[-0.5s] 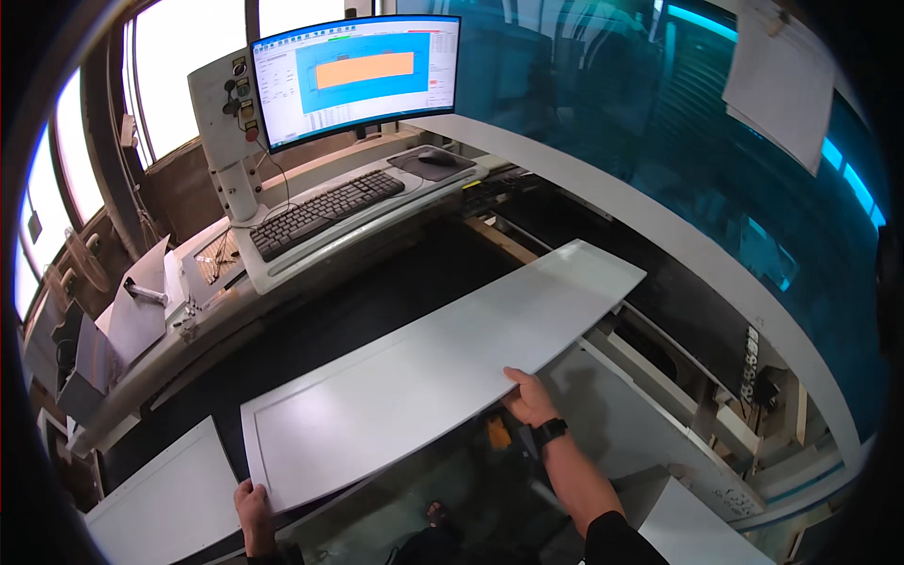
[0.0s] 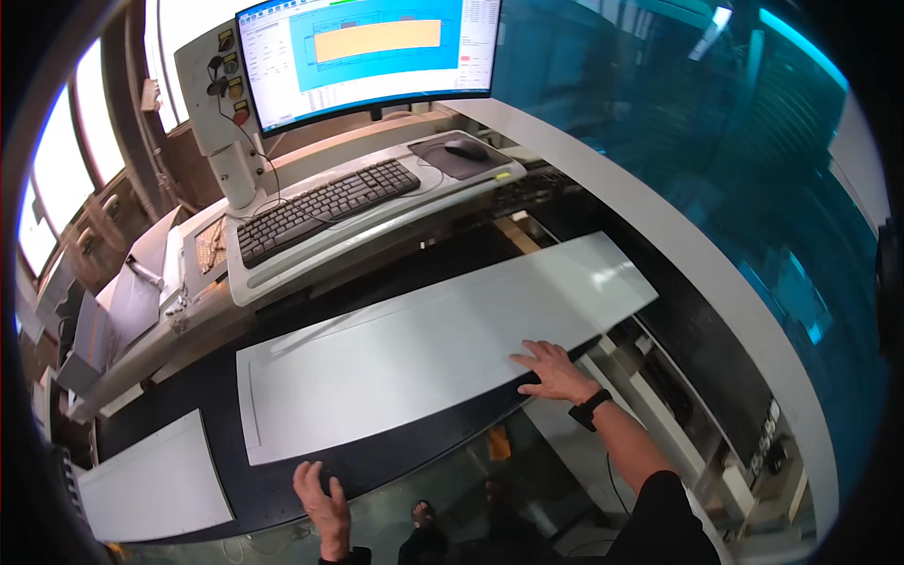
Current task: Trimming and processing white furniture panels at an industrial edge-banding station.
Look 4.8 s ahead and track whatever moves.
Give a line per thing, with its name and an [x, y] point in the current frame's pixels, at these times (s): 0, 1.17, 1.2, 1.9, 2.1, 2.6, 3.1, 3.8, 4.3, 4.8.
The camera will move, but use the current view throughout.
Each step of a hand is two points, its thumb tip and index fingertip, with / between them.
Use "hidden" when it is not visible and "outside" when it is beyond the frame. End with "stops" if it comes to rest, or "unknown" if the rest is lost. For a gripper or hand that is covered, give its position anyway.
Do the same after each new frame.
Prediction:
long white door panel: [441, 346] [435, 295] [433, 294] [417, 296] [407, 298] [409, 301] [400, 301] [331, 333] stops
left hand: [332, 484]/[317, 467] [376, 481]/[366, 467] [376, 481]/[365, 467] [381, 464]/[373, 452] [358, 467]/[353, 457] [345, 473]/[339, 465] [355, 466]/[346, 460] [350, 560]/[344, 550] outside outside
right hand: [523, 389]/[515, 357] [508, 308]/[491, 286] [508, 308]/[491, 286] [482, 317]/[476, 291] [482, 309]/[476, 287] [487, 313]/[481, 291] [498, 308]/[488, 287] outside outside outside

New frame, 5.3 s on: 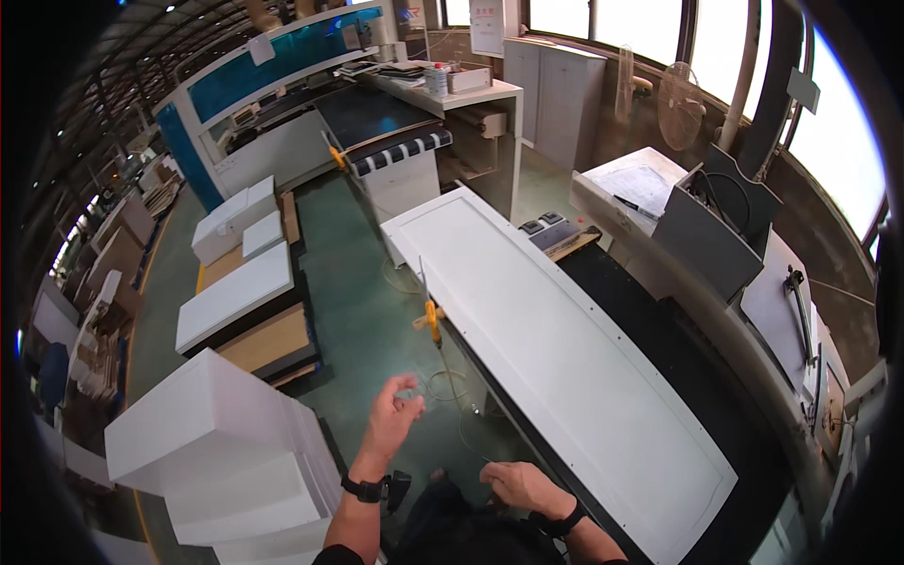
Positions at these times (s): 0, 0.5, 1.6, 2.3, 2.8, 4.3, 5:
long white door panel: [558, 360] [558, 360] [558, 360] [558, 360] [558, 360] [398, 250] [216, 485]
yellow air blow gun: [431, 318] [442, 320] [659, 364] [629, 331] [469, 320] hidden hidden
left hand: [419, 400]/[416, 379] [445, 300]/[447, 317] [466, 363]/[473, 364] [464, 369]/[471, 372] [443, 390]/[446, 391] [483, 433]/[494, 401] [239, 552]/[228, 532]
right hand: [493, 480]/[486, 478] [475, 389]/[481, 371] [653, 365]/[667, 375] [623, 335]/[637, 349] [457, 318]/[463, 321] [593, 298]/[593, 294] [402, 339]/[411, 319]

